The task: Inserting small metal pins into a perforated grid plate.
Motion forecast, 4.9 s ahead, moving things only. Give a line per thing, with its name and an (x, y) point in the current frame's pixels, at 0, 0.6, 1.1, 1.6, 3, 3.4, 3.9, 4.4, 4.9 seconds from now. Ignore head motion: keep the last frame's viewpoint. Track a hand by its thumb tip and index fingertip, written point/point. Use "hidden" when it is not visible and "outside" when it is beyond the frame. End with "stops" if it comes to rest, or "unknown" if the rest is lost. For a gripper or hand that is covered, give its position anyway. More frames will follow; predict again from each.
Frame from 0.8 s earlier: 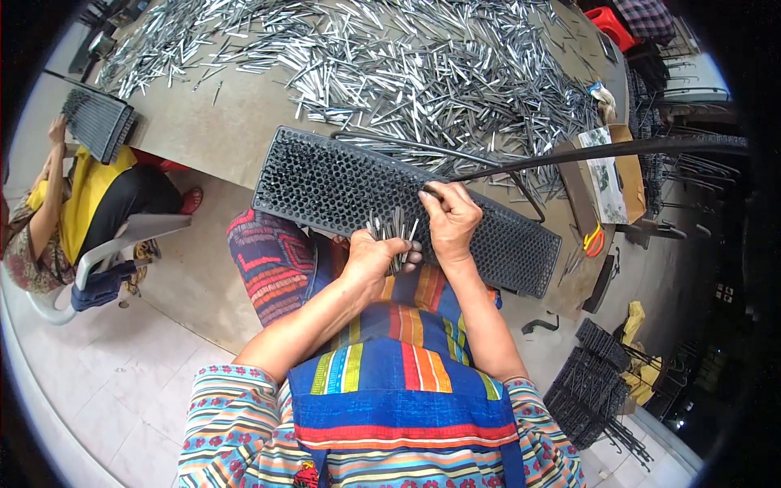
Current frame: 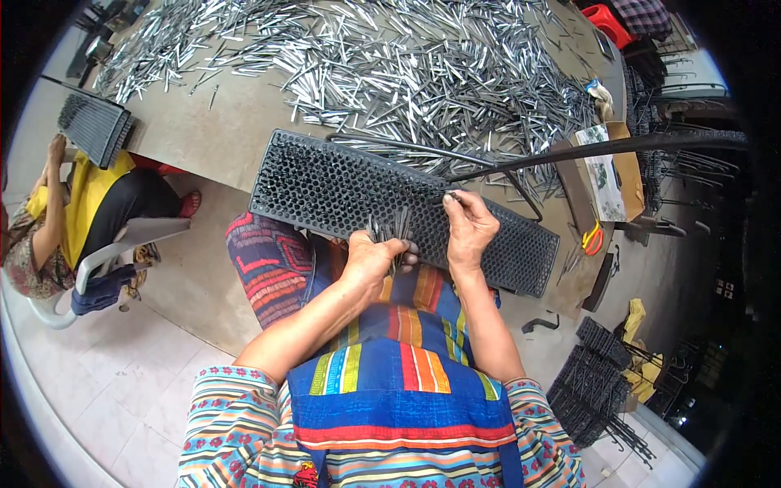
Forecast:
bunch of metal pins: (392, 234) (392, 232) (395, 235) (404, 242) (406, 240) (408, 239) (408, 240) (415, 250) (424, 244)
single metal pin: hidden hidden hidden hidden hidden hidden hidden (443, 249) (455, 203)
left hand: (405, 245)/(407, 237) (406, 242)/(408, 234) (412, 243)/(415, 234) (418, 253)/(423, 247) (418, 249)/(420, 243) (419, 249)/(421, 241) (422, 251)/(424, 244) (431, 261)/(434, 256) (437, 255)/(442, 250)
right hand: (445, 199)/(448, 194) (437, 200)/(440, 195) (415, 230)/(414, 229) (420, 239)/(423, 241) (455, 203)/(458, 201) (448, 207)/(450, 203) (442, 204)/(443, 199) (450, 230)/(452, 224) (460, 209)/(464, 202)

